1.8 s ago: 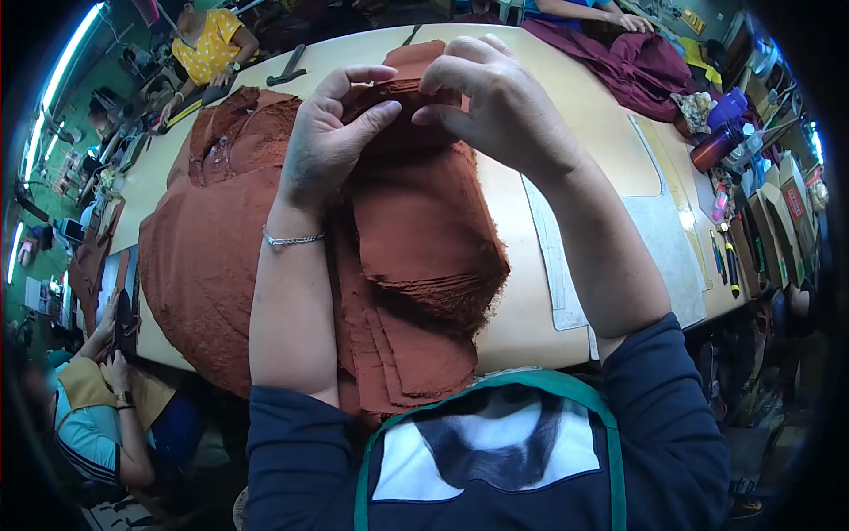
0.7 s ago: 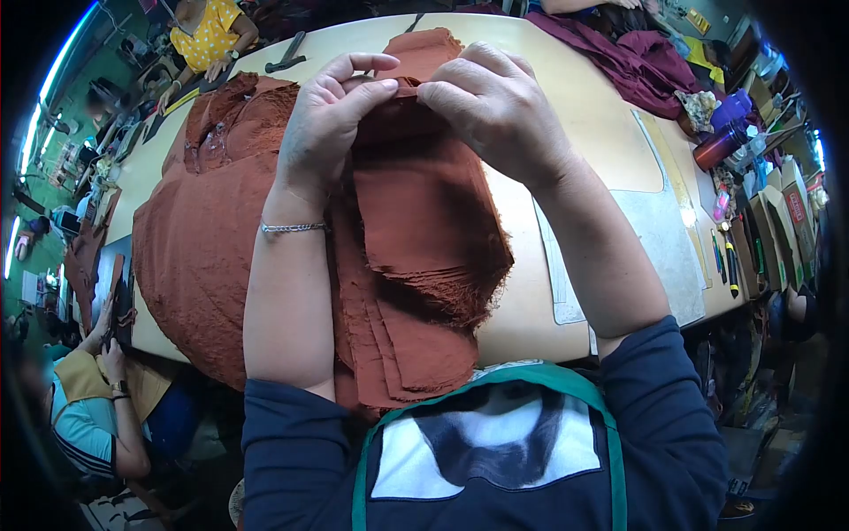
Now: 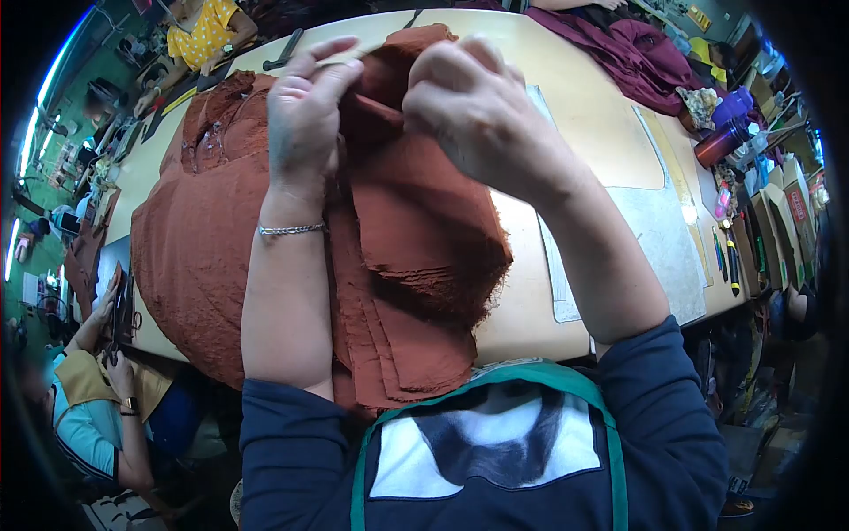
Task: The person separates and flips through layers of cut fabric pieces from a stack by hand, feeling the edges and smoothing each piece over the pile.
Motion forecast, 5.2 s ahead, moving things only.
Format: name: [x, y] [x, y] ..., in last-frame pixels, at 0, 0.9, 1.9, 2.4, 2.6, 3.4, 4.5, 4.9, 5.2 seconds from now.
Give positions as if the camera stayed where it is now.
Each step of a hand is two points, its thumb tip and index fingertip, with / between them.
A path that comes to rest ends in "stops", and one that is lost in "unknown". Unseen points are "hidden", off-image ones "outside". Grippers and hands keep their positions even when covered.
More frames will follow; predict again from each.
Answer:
stack of rust-brown cut fabric pieces: [414, 179] [416, 167] [411, 159] [422, 168] [417, 169] [420, 172] [409, 164] [408, 157] [421, 158]
left hand: [351, 63]/[352, 43] [401, 79]/[396, 50] [267, 51]/[247, 45] [396, 81]/[398, 51] [391, 79]/[392, 49] [399, 91]/[405, 66] [305, 43]/[297, 30] [230, 65]/[223, 64] [297, 44]/[290, 26]
right hand: [432, 122]/[423, 115] [440, 87]/[434, 72] [465, 168]/[493, 106] [432, 93]/[450, 56] [430, 100]/[437, 79] [453, 99]/[445, 91] [448, 88]/[477, 68] [454, 158]/[470, 156] [480, 151]/[507, 135]

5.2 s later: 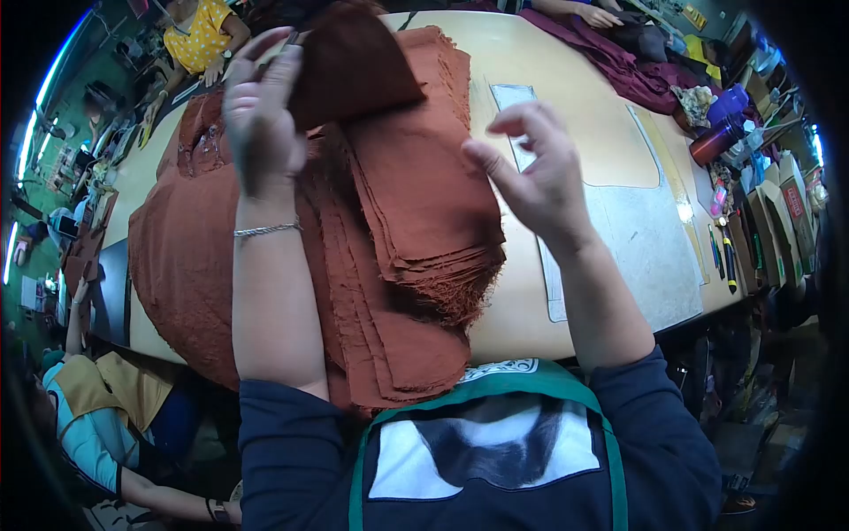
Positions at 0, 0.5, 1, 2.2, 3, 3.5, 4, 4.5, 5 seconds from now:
stack of rust-brown cut fabric pieces: [411, 159] [413, 178] [419, 181] [407, 164] [420, 174] [420, 176] [418, 177] [412, 155] [422, 170]
left hand: [289, 49]/[282, 31] [394, 101]/[405, 70] [409, 112]/[418, 75] [281, 52]/[273, 42] [398, 92]/[396, 58] [401, 93]/[401, 68] [385, 87]/[386, 65] [325, 50]/[319, 30] [407, 97]/[408, 73]
right hand: [470, 151]/[497, 135] [430, 117]/[436, 109] [453, 125]/[445, 115] [424, 137]/[464, 138] [423, 108]/[430, 77] [441, 108]/[455, 100] [448, 157]/[429, 140] [466, 265]/[479, 204] [443, 89]/[439, 77]

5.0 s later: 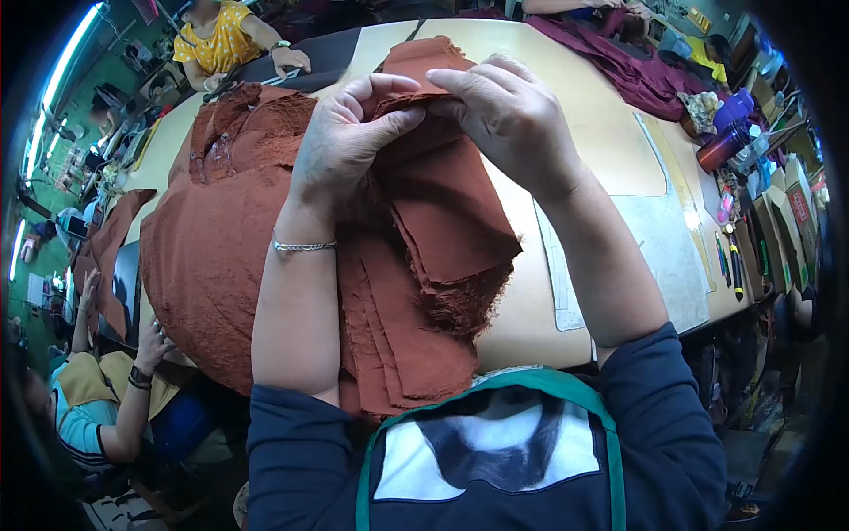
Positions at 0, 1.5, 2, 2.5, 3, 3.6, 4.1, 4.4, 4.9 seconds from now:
left hand: [416, 110]/[417, 87] [411, 98]/[420, 108] [395, 93]/[414, 103] [395, 90]/[413, 102] [377, 82]/[398, 87] [412, 97]/[418, 109] [391, 87]/[400, 93] [270, 60]/[289, 55] [417, 104]/[408, 116]
right hand: [451, 103]/[447, 92] [460, 112]/[466, 105] [461, 100]/[464, 91] [471, 108]/[468, 103] [478, 125]/[462, 104] [472, 154]/[453, 139] [476, 176]/[469, 168] [521, 292]/[541, 253] [435, 122]/[446, 86]

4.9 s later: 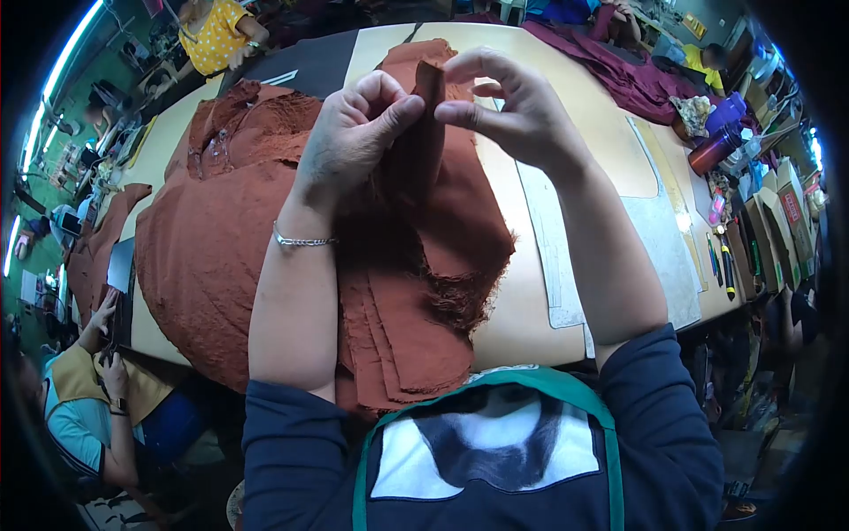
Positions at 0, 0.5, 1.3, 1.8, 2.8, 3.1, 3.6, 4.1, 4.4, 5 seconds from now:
stack of rust-brown cut fabric pieces: [431, 173] [433, 170] [438, 175] [443, 179] [431, 176] [417, 170] [426, 175] [409, 170] [414, 168] [423, 179]
left hand: [418, 101]/[409, 112] [381, 77]/[392, 92] [439, 131]/[413, 132] [423, 100]/[423, 129] [396, 87]/[409, 96] [243, 70]/[269, 67] [359, 61]/[378, 70] [217, 94]/[238, 81] [226, 74]/[253, 69] [398, 80]/[405, 88]
right hand: [435, 118]/[446, 85] [433, 98]/[448, 89] [473, 98]/[477, 83] [472, 113]/[481, 107] [459, 139]/[466, 129] [492, 197]/[499, 180] [397, 132]/[413, 68] [500, 251]/[504, 237] [512, 267]/[510, 249] [409, 110]/[412, 77]

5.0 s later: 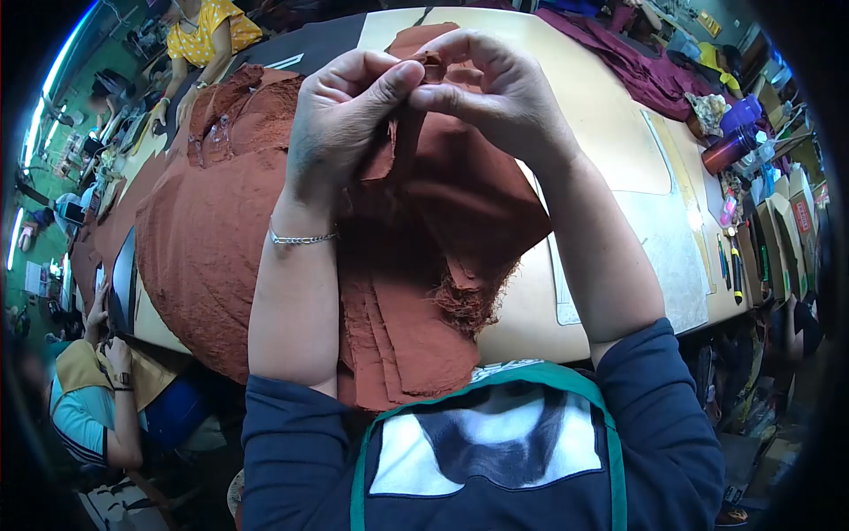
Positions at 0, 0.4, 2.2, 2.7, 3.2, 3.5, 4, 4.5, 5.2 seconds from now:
stack of rust-brown cut fabric pieces: [431, 170] [427, 159] [411, 127] [412, 121] [419, 118] [414, 125] [410, 153] [424, 162] [398, 161]
left hand: [406, 63]/[413, 72] [306, 38]/[331, 41] outside outside outside outside [330, 23]/[319, 11] [356, 185]/[406, 96] [382, 22]/[386, 36]
right hand: [417, 95]/[420, 60] [450, 53]/[454, 40] outside outside [413, 71]/[395, 68] [437, 102]/[431, 98] [451, 60]/[463, 36] [483, 219]/[496, 119] [423, 16]/[433, 28]

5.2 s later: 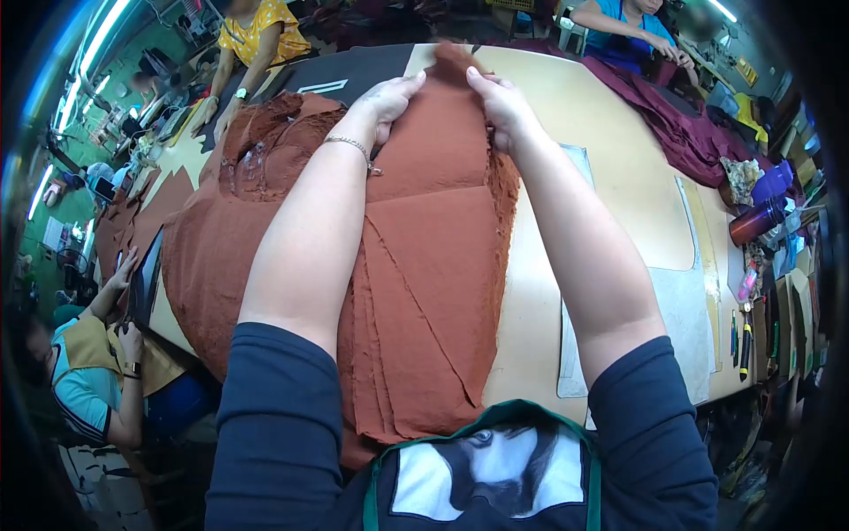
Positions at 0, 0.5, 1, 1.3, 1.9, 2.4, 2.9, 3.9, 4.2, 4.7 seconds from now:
stack of rust-brown cut fabric pieces: [427, 219] [391, 234] [373, 262] [389, 260] [377, 254] [393, 266] [358, 276] [370, 275] [378, 276] [381, 272]
left hand: [425, 73]/[429, 85] [322, 257]/[312, 188] [307, 241]/[286, 208] [342, 235]/[315, 230] [352, 297]/[364, 280] [344, 278]/[340, 258] [312, 248]/[296, 235] [299, 280]/[301, 276] [355, 230]/[346, 243] [354, 236]/[354, 247]
right hand: [468, 69]/[477, 80] [457, 260]/[468, 217] [414, 391]/[392, 375] [432, 412]/[405, 391] [401, 329]/[383, 269] [435, 247]/[413, 223] [351, 269]/[344, 238] [381, 233]/[373, 217] [374, 232]/[374, 216] [383, 220]/[383, 201]

